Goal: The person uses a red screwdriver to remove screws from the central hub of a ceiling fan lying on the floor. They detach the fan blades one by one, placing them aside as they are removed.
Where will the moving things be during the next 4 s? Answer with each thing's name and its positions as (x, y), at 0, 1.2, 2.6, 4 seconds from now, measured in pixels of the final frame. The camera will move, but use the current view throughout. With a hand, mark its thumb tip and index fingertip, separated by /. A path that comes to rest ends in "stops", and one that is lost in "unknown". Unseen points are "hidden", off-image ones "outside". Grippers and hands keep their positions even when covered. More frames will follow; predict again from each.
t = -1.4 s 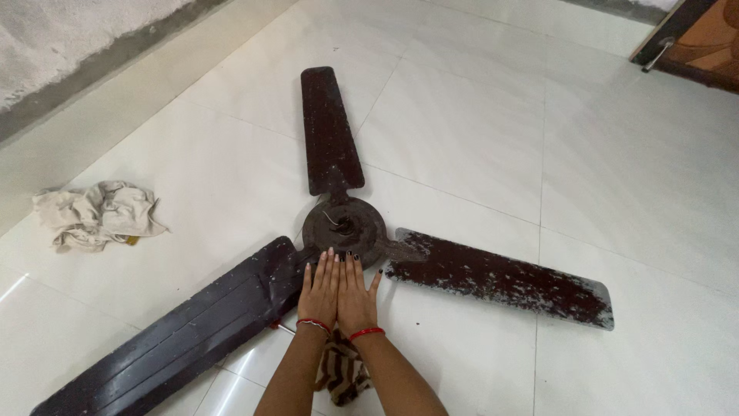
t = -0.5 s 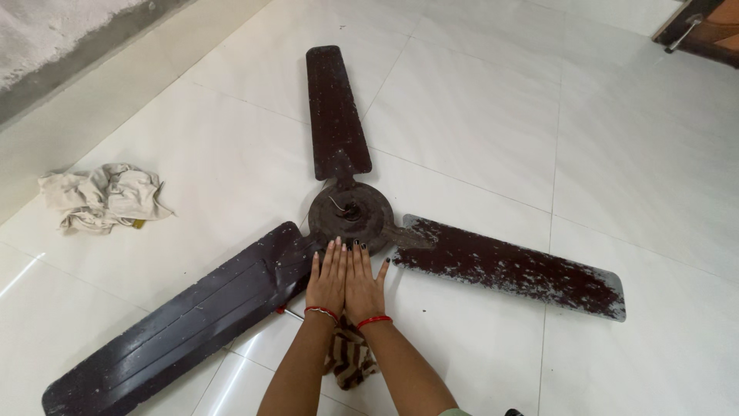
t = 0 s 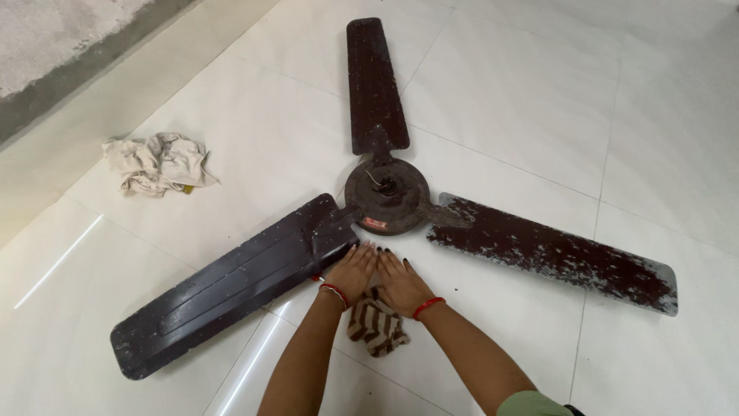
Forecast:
red-handled screwdriver: (320, 278) (349, 278) (331, 128) (336, 140)
left hand: (364, 273)/(374, 251) (360, 285)/(362, 279) (343, 198)/(343, 216) (377, 203)/(380, 192)
right hand: (379, 292)/(377, 258) (407, 276)/(396, 272) (411, 173)/(408, 164) (390, 176)/(386, 175)

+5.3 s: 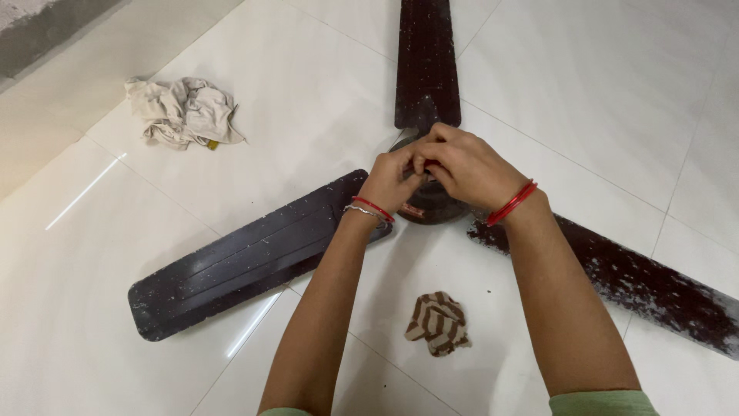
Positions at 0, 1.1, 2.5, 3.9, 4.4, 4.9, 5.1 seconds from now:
left hand: (426, 174)/(432, 151) (360, 242)/(365, 192) (432, 179)/(432, 151) (422, 174)/(420, 144) (428, 175)/(423, 160) (424, 184)/(426, 154) (422, 185)/(410, 162)
right hand: (428, 169)/(423, 168) (442, 122)/(435, 134) (436, 167)/(421, 153) (422, 159)/(415, 143) (417, 158)/(424, 145) (430, 163)/(427, 155) (422, 170)/(410, 162)

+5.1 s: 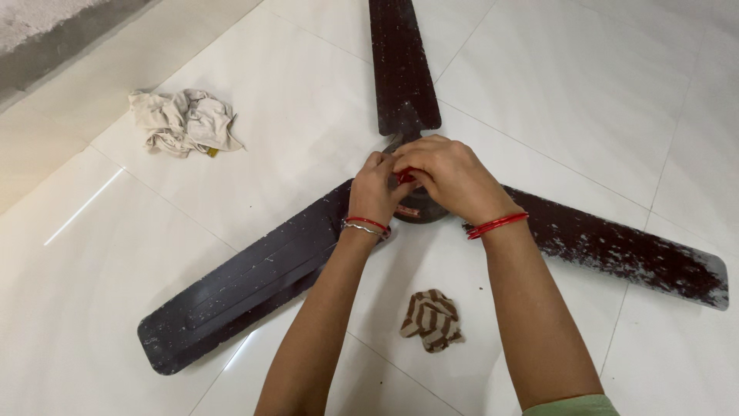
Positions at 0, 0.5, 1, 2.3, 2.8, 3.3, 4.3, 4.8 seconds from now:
red-handled screwdriver: (405, 177) (403, 170) (404, 171) (396, 162) (396, 162) (407, 157) stops
left hand: (413, 186)/(400, 163) (411, 183)/(409, 154) (410, 182)/(409, 169) (410, 173)/(402, 147) (409, 173)/(398, 141) (413, 169)/(412, 136) (415, 173)/(418, 138) (421, 171)/(423, 138)
right hand: (410, 170)/(398, 163) (407, 163)/(397, 153) (410, 158)/(395, 150) (392, 157)/(397, 144) (394, 155)/(396, 138) (399, 142)/(414, 135) (407, 140)/(430, 141) (411, 136)/(435, 140)

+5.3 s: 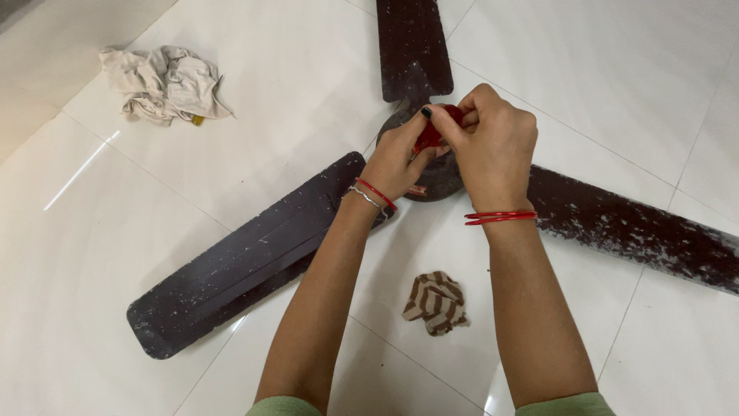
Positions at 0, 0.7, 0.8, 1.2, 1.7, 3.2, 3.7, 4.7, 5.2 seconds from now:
red-handled screwdriver: (431, 134) (432, 135) (430, 135) (425, 135) (412, 140) (408, 150) (374, 128) (361, 124) (403, 126)
small dark screw: hidden hidden hidden hidden hidden hidden hidden (379, 250) (381, 272)
left hand: (438, 149)/(441, 112) (439, 149)/(443, 114) (436, 152)/(442, 118) (436, 154)/(435, 114) (421, 149)/(411, 127) (419, 160)/(415, 129) (396, 132)/(382, 101) (383, 120)/(366, 92) (402, 140)/(403, 102)
right hand: (435, 107)/(460, 116) (438, 105)/(460, 117) (436, 107)/(460, 118) (425, 118)/(447, 114) (415, 134)/(412, 120) (411, 136)/(404, 118) (432, 121)/(427, 109) (384, 261)/(382, 248) (399, 135)/(405, 104)

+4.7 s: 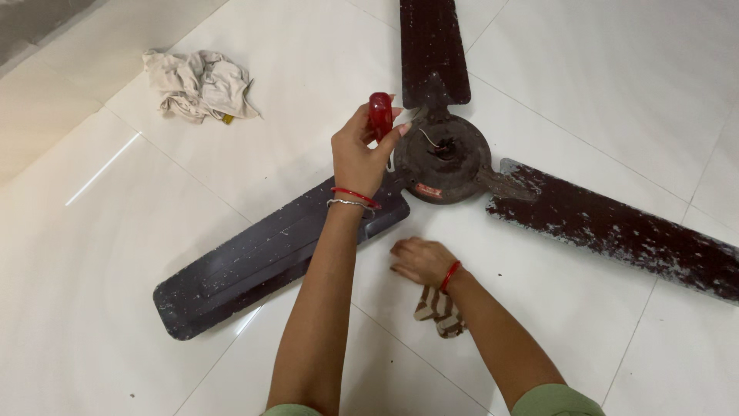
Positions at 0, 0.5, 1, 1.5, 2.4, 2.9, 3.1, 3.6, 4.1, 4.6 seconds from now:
red-handled screwdriver: (383, 127) (424, 130) (435, 119) (437, 119) (441, 122) (443, 122) (443, 124) (436, 129) (436, 120) (439, 120)
small dark screw: (394, 251) (396, 271) stops
left hand: (405, 124)/(390, 97) (422, 143)/(424, 107) (428, 134)/(429, 93) (430, 135)/(432, 98) (433, 140)/(442, 101) (432, 141)/(442, 102) (432, 141)/(445, 102) (422, 201)/(397, 127) (394, 246)/(388, 169) (389, 248)/(388, 170)
right hand: (397, 263)/(395, 249) (420, 138)/(427, 109) (438, 128)/(441, 90) (437, 126)/(446, 93) (430, 124)/(459, 106) (432, 123)/(459, 108) (430, 122)/(460, 109) (424, 126)/(456, 110) (430, 115)/(453, 96) (434, 121)/(449, 89)

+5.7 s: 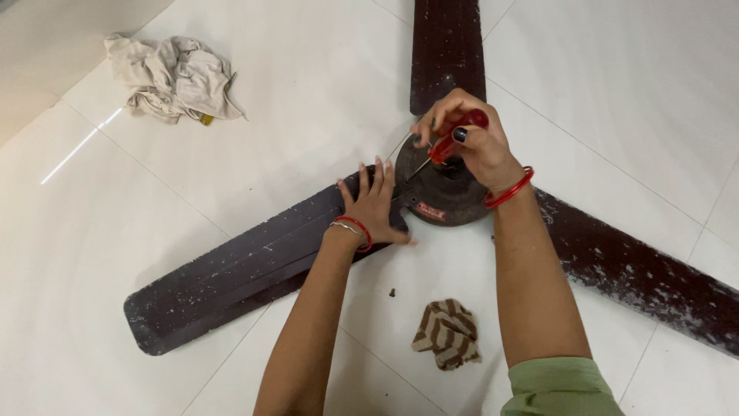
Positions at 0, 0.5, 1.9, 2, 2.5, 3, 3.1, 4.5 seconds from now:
red-handled screwdriver: (443, 148) (455, 141) (439, 164) (435, 165) (432, 160) stops
left hand: (411, 248)/(390, 163) (449, 143)/(458, 116) (448, 175)/(450, 134) (437, 174)/(451, 145) (438, 171)/(444, 128) (432, 173)/(438, 137) (430, 169)/(430, 131) (435, 176)/(435, 133)
right hand: (453, 134)/(434, 124) (440, 139)/(461, 117) (450, 155)/(446, 151) (446, 161)/(436, 152) (444, 152)/(436, 143) (441, 154)/(433, 134) (435, 158)/(429, 133) (439, 152)/(445, 124)

